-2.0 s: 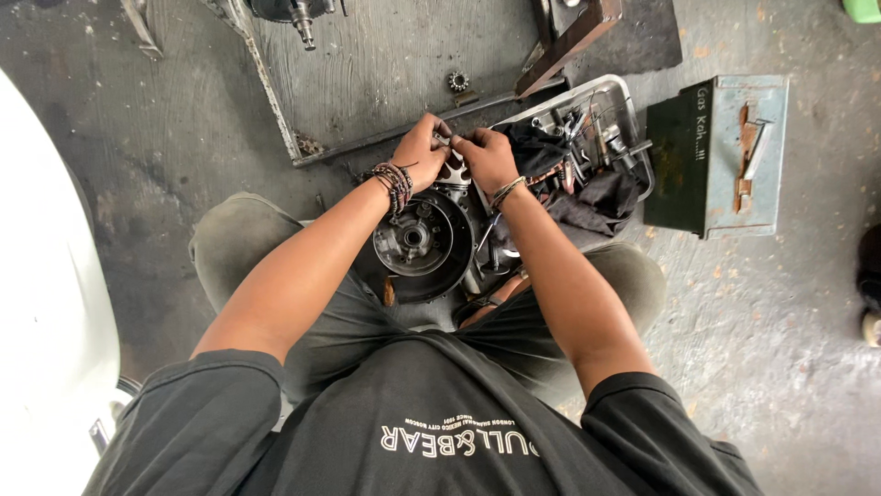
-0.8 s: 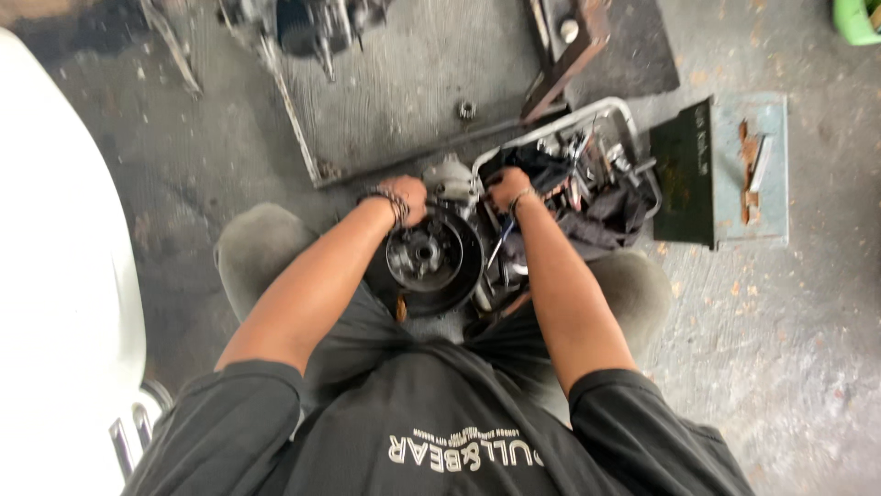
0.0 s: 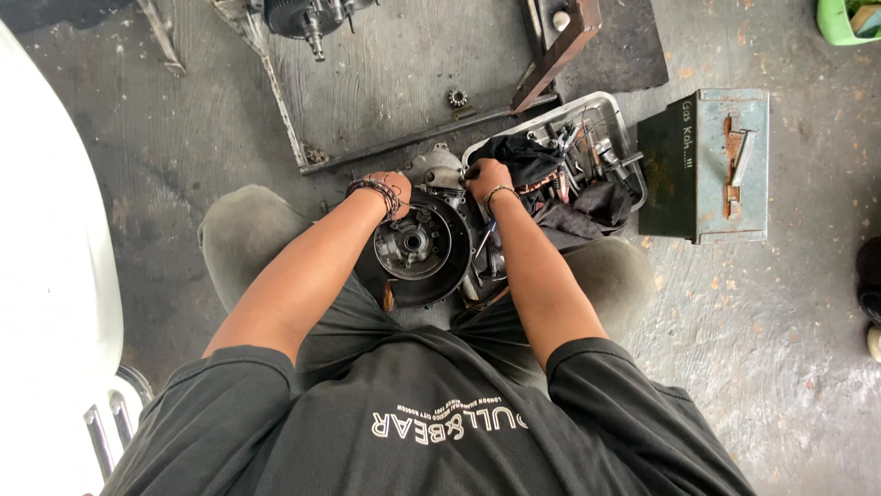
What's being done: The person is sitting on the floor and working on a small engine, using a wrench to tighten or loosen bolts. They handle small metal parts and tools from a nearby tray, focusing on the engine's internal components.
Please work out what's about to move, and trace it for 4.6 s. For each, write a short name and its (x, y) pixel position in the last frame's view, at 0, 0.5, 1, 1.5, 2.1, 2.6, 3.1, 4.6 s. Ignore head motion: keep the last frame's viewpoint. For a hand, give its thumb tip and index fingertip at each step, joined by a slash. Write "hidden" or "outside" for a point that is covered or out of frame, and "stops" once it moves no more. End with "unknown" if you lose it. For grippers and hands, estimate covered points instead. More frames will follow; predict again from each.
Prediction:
left hand: (404, 203)/(389, 207) (409, 207)/(394, 210) (389, 215)/(390, 205) (390, 213)/(385, 202) (398, 213)/(385, 211) (401, 212)/(383, 216) (398, 216)/(391, 201) (411, 194)/(394, 203)

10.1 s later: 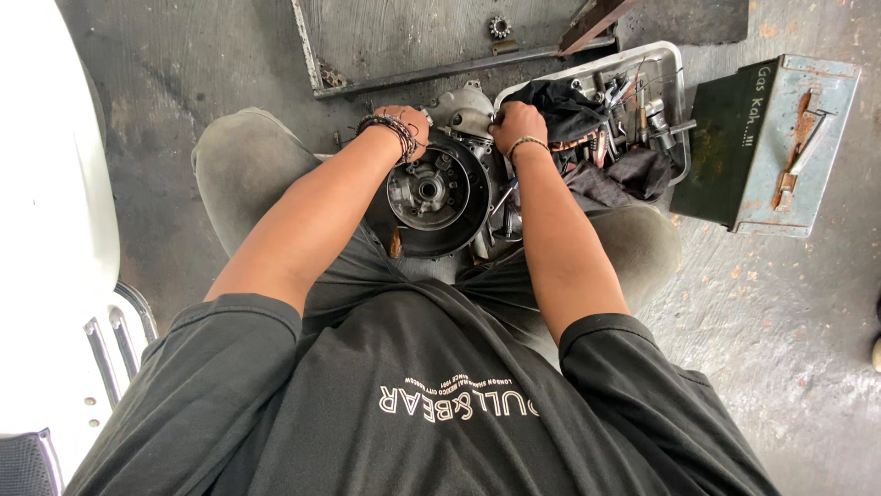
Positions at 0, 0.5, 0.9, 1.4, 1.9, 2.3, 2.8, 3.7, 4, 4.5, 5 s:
left hand: (425, 146)/(404, 147) (426, 147)/(404, 148) (420, 146)/(401, 147) (424, 145)/(402, 148) (423, 143)/(402, 151) (426, 142)/(405, 151) (424, 145)/(404, 150) (419, 141)/(401, 148) (419, 142)/(401, 148) (402, 96)/(384, 116) (398, 89)/(383, 106)

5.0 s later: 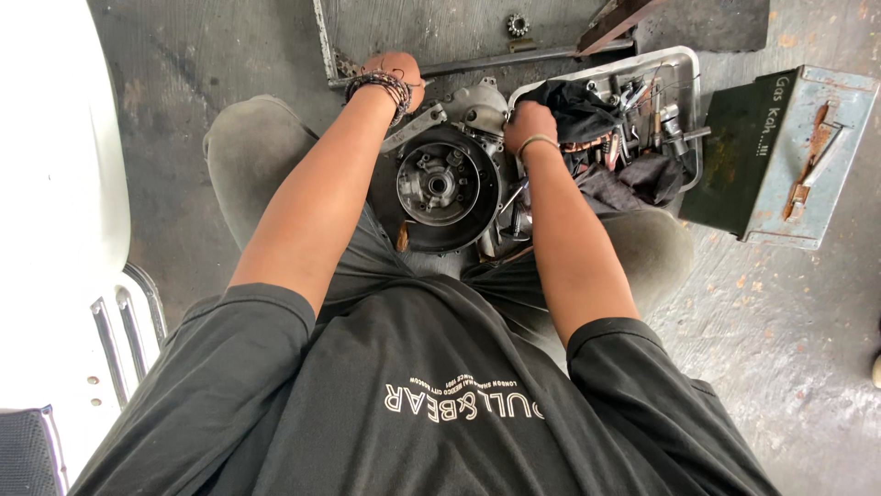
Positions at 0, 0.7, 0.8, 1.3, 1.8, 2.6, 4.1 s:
left hand: (415, 82)/(400, 99) (425, 84)/(403, 100) (424, 86)/(405, 104) (432, 88)/(406, 102) (422, 89)/(407, 105) stops

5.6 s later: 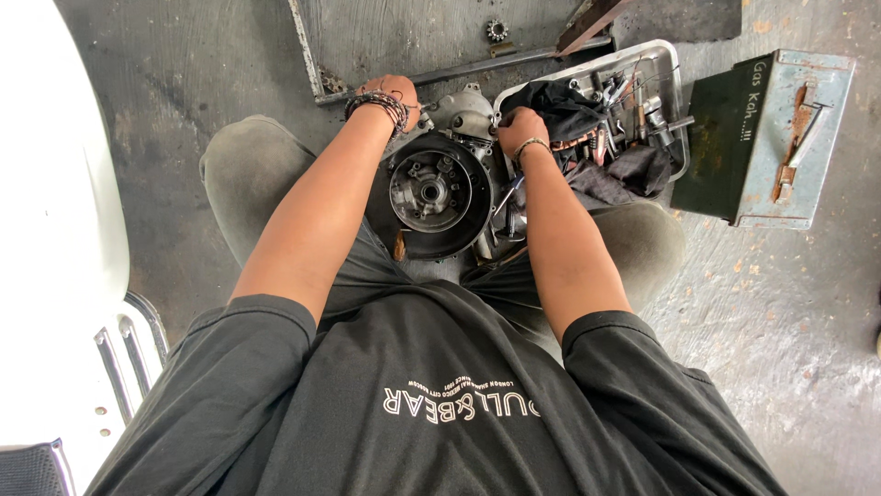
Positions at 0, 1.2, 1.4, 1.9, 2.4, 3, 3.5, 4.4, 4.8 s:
left hand: (408, 107)/(397, 121) (422, 108)/(401, 123) (401, 114)/(430, 106) (440, 89)/(433, 121) (437, 95)/(427, 127) (437, 100)/(427, 127) (430, 106)/(424, 134) stops
right hand: (498, 131)/(501, 128) (501, 130)/(507, 129) (494, 132)/(506, 130) (497, 131)/(502, 126) (500, 128)/(498, 125) (489, 124)/(509, 126) (499, 131)/(506, 133) (495, 130)/(499, 131) (520, 106)/(504, 117)

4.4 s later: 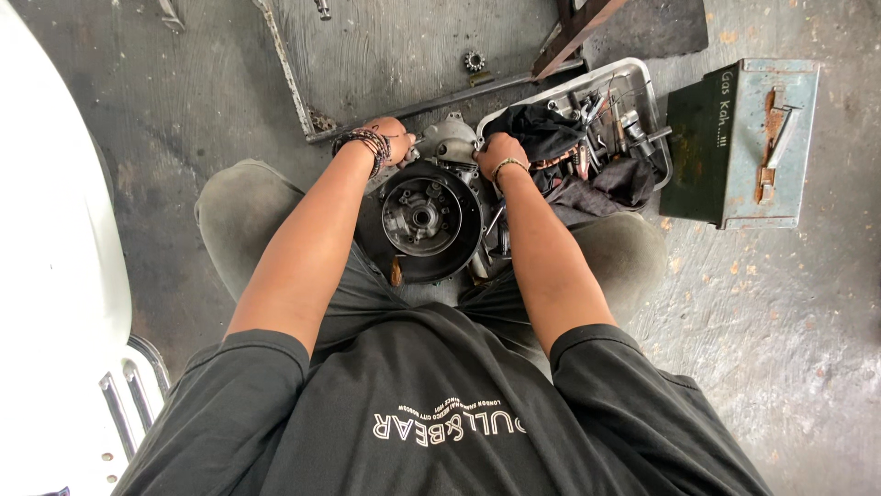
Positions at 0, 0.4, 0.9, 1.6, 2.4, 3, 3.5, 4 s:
left hand: (409, 137)/(402, 163) (410, 136)/(404, 162) (411, 135)/(404, 162) (405, 137)/(398, 162) (418, 129)/(412, 158) (402, 148)/(409, 162) (396, 151)/(416, 140) (392, 146)/(415, 142)
right hand: (477, 154)/(482, 154) (498, 130)/(485, 141) (480, 148)/(487, 147) stops

